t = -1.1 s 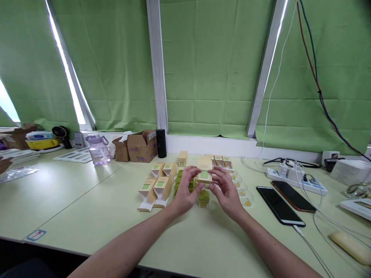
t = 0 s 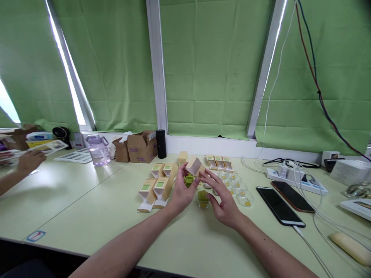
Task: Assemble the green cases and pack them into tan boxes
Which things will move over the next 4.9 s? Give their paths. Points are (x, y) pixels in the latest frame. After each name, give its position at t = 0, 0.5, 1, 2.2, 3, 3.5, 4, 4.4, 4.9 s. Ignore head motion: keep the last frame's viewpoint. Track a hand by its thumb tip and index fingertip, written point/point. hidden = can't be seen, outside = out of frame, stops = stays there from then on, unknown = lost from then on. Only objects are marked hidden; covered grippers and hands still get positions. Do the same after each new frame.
tan cardboard box with green label: (195, 168) (194, 171) (195, 176) (204, 196) stops
assembled green case with clear cover: (203, 198) (203, 198) (206, 196) (219, 172) (218, 172) (210, 178) (212, 177) (210, 179) (207, 184)
left hand: (198, 178)/(188, 164) (195, 174)/(189, 163) (194, 179)/(190, 166) (200, 191)/(200, 190) (200, 182)/(206, 178) (197, 185)/(203, 174) (194, 190)/(202, 174) stops
right hand: (209, 193)/(201, 178) (206, 197)/(204, 188) (210, 200)/(208, 192) (221, 175)/(224, 170) (220, 177)/(221, 169) (214, 182)/(213, 173) (215, 182)/(214, 173) (215, 185)/(212, 175) (212, 189)/(207, 178)

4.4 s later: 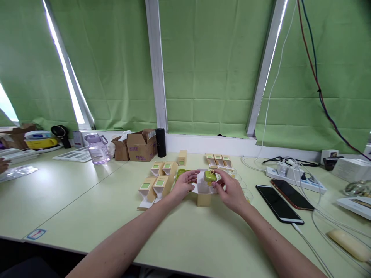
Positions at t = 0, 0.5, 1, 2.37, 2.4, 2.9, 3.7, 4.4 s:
assembled green case with clear cover: (210, 178) (206, 182) (204, 188) (203, 191) stops
left hand: (192, 190)/(200, 173) (193, 190)/(202, 172) (193, 190)/(201, 172) (193, 190)/(201, 172) (193, 190)/(201, 172) (193, 188)/(202, 172) (198, 187)/(202, 173) (203, 187)/(201, 174)
right hand: (214, 183)/(211, 173) (212, 187)/(207, 177) (209, 193)/(204, 186) (207, 187)/(204, 192) (207, 186)/(204, 191) (217, 180)/(213, 176) (214, 182)/(213, 176) (213, 183)/(214, 175)

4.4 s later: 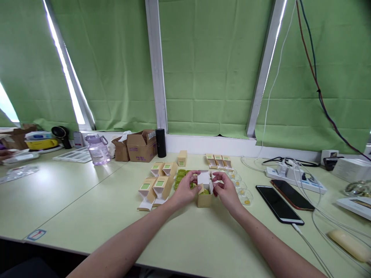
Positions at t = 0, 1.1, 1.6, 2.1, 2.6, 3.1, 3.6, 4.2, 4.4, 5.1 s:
left hand: (203, 188)/(201, 175) (202, 189)/(200, 176) (202, 189)/(200, 176) (201, 189)/(198, 175) (201, 188)/(201, 182) (202, 187)/(202, 185) (197, 188)/(201, 184) (203, 185)/(204, 183) stops
right hand: (212, 184)/(213, 176) (207, 186)/(209, 178) (206, 187)/(208, 179) (206, 187)/(208, 180) (207, 187)/(208, 179) (212, 185)/(209, 182) (210, 191)/(209, 190) (210, 193)/(209, 192) (211, 193)/(209, 193) (212, 192)/(213, 195)

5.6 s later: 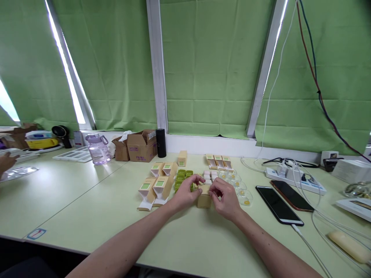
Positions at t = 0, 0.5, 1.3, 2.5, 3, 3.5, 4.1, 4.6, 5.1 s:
tan cardboard box with green label: (204, 197) (204, 197) (206, 197) (207, 192) (200, 162) (192, 161) (191, 158) (191, 157) hidden
left hand: (200, 192)/(204, 184) (199, 194)/(204, 184) (198, 185)/(201, 180) (206, 197)/(213, 183) (197, 164)/(203, 153) (194, 163)/(197, 156) (198, 172)/(198, 165) (201, 169)/(199, 163) unknown
right hand: (213, 194)/(213, 197) (213, 195)/(212, 197) (217, 196)/(208, 186) (223, 189)/(216, 179) (222, 189)/(215, 178) (220, 193)/(210, 182) (218, 194)/(209, 183) stops

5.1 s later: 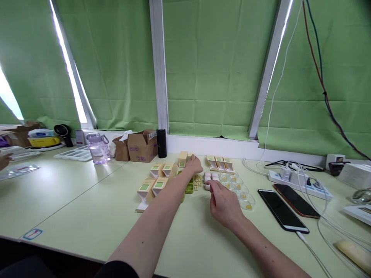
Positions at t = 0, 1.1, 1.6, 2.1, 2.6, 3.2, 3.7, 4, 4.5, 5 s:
green square case shell: (179, 197) (179, 197) (179, 197) (180, 197) (189, 201) (199, 195) (204, 187) (205, 186) (206, 181) (203, 184)
right hand: (217, 200)/(207, 186) (205, 207)/(200, 204) (205, 210)/(199, 207) (204, 209)/(199, 204) (203, 207)/(199, 196) (203, 203)/(199, 189) (207, 195)/(205, 182) (208, 194)/(207, 181) (208, 188)/(210, 177) (206, 192)/(205, 177)

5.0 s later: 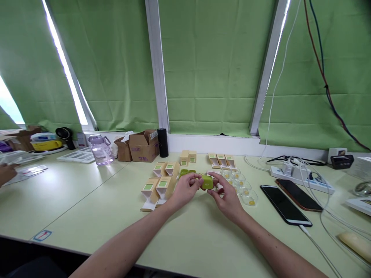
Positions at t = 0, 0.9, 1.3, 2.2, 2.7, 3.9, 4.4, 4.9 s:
green square case shell: (207, 182) (209, 181) (209, 184) (197, 173) (199, 175) (200, 177) (202, 179) (203, 180)
left hand: (204, 180)/(202, 181) (202, 184)/(202, 184) (204, 189)/(207, 177) (198, 180)/(196, 168) (200, 181)/(197, 168) (202, 183)/(199, 171) (204, 185)/(201, 173) (205, 187)/(202, 174)
right hand: (210, 189)/(208, 175) (211, 186)/(209, 175) (212, 188)/(208, 177) (210, 199)/(199, 189) (202, 200)/(197, 192) (217, 177)/(215, 177) (219, 177)/(217, 178) (213, 183)/(213, 181)

